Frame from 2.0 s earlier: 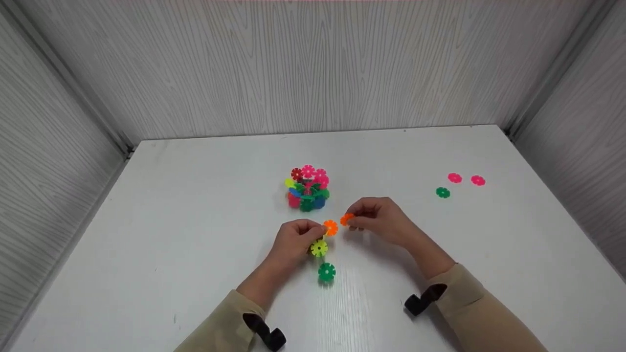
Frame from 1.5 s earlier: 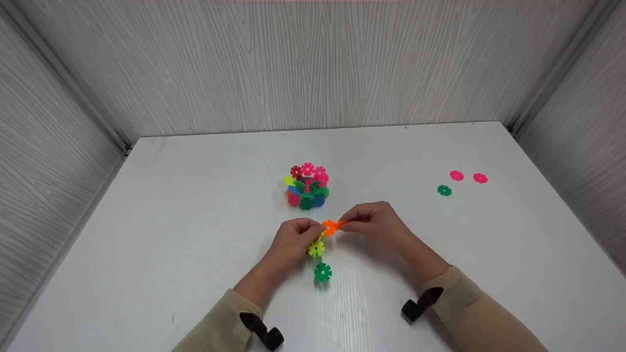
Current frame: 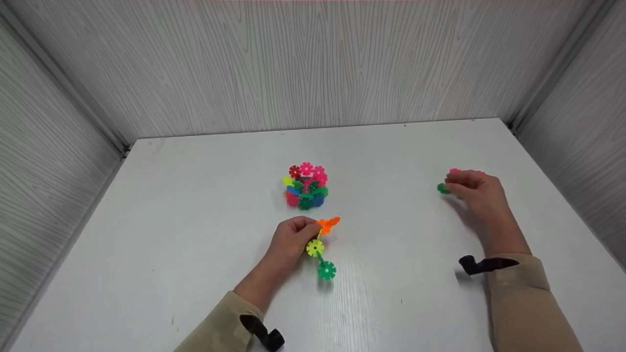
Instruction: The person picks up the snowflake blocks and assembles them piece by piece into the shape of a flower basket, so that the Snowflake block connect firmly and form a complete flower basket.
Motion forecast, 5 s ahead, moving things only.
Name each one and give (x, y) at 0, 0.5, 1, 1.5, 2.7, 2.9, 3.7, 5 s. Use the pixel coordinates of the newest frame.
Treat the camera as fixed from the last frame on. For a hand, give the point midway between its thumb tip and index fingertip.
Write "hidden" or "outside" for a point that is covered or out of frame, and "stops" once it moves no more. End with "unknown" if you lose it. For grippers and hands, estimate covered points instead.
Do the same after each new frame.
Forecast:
green snowflake block: (443, 188) (443, 188) (435, 191) (375, 203) (344, 226) (344, 226) (344, 220) (344, 221)
right hand: (441, 177) (440, 183) (428, 186) (372, 195) (340, 216) (339, 217) (381, 181) (448, 172)

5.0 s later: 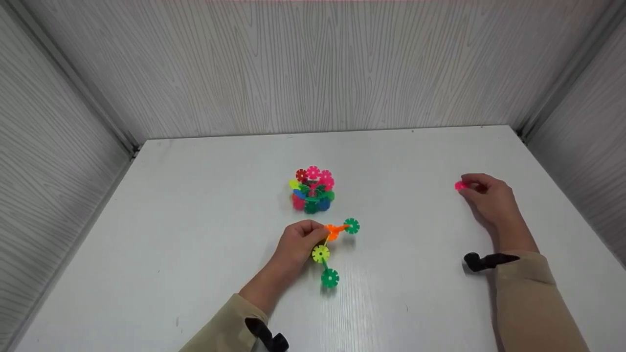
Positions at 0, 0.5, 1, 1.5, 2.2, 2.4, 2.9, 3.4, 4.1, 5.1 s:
chain of green, yellow and orange snowflake blocks: (321, 253) (320, 252) (321, 250) (330, 260) (325, 265) stops
green snowflake block: (351, 226) (351, 224) (346, 217) (340, 221) stops
pink snowflake block: (461, 185) (445, 188) (363, 212) (353, 218) stops
pink snowflake block: (485, 185) (485, 185) (485, 185) (485, 185) (485, 185) (485, 185) (485, 185) (485, 185) (480, 185) (406, 204)
right hand: (456, 179) (434, 184) (358, 207) (346, 215) (340, 218) (345, 214) (427, 173) (478, 171) (474, 180) (399, 194)

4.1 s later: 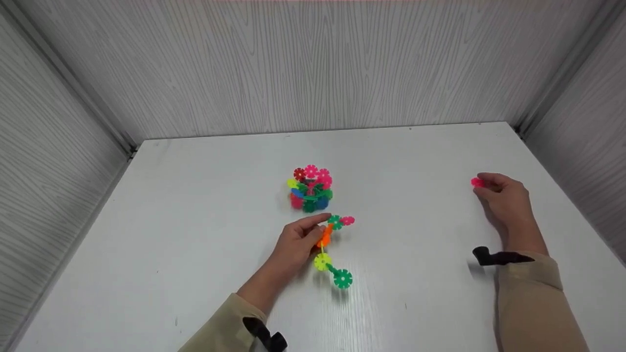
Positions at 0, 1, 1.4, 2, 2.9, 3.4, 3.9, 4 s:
chain of green, yellow and orange snowflake blocks: (323, 261) (323, 260) (322, 257) (321, 256) (316, 257) (307, 222) (312, 204) (311, 204)
orange snowflake block: (329, 230) (328, 228) (325, 226) (323, 224) (324, 225) (328, 198) (336, 183) (335, 183)
green snowflake block: (335, 222) (335, 220) (332, 217) (330, 214) (332, 217) (339, 195) (347, 181) (346, 180)
pink snowflake block: (348, 221) (347, 218) (344, 215) (342, 213) (344, 219) (348, 202) (356, 189) (355, 189)
pink snowflake block: (477, 182) (402, 201) (373, 205) (358, 213) (353, 224) (358, 209) (363, 199) (362, 197)
left hand: (325, 218) (323, 216) (320, 213) (319, 211) (319, 209) (302, 198) (317, 219) (316, 220)
right hand: (472, 177) (397, 192) (366, 199) (354, 203) (346, 214) (351, 200) (357, 188) (356, 188)

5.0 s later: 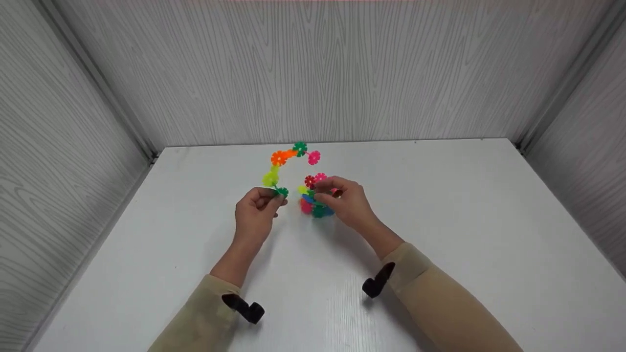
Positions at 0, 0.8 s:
right hand: (311, 186) (302, 197)

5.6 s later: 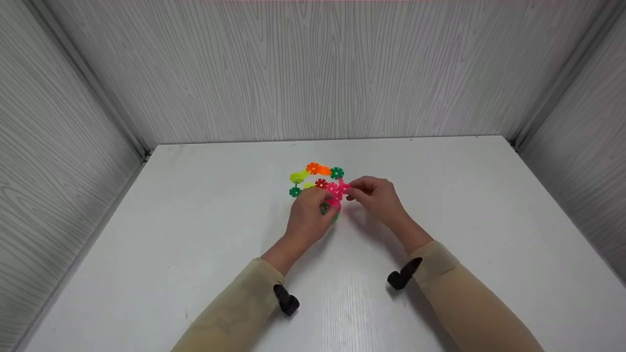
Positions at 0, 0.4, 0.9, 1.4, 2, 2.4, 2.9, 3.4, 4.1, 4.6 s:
green snowflake block: (336, 173) (337, 174) (332, 177) (329, 180) (328, 183) (331, 182) (337, 182) (338, 183) (336, 183) (333, 181)
pink snowflake block: (345, 189) (345, 190) (340, 192) (337, 195) stops
left hand: (333, 199) (336, 201) (332, 199) (331, 201) (331, 201) (330, 200) (330, 200) (328, 201) (311, 187) (305, 161)
right hand: (342, 185) (343, 186) (338, 189) (336, 192) (334, 195) (333, 197) (334, 195) (336, 190) (336, 179) (332, 178)

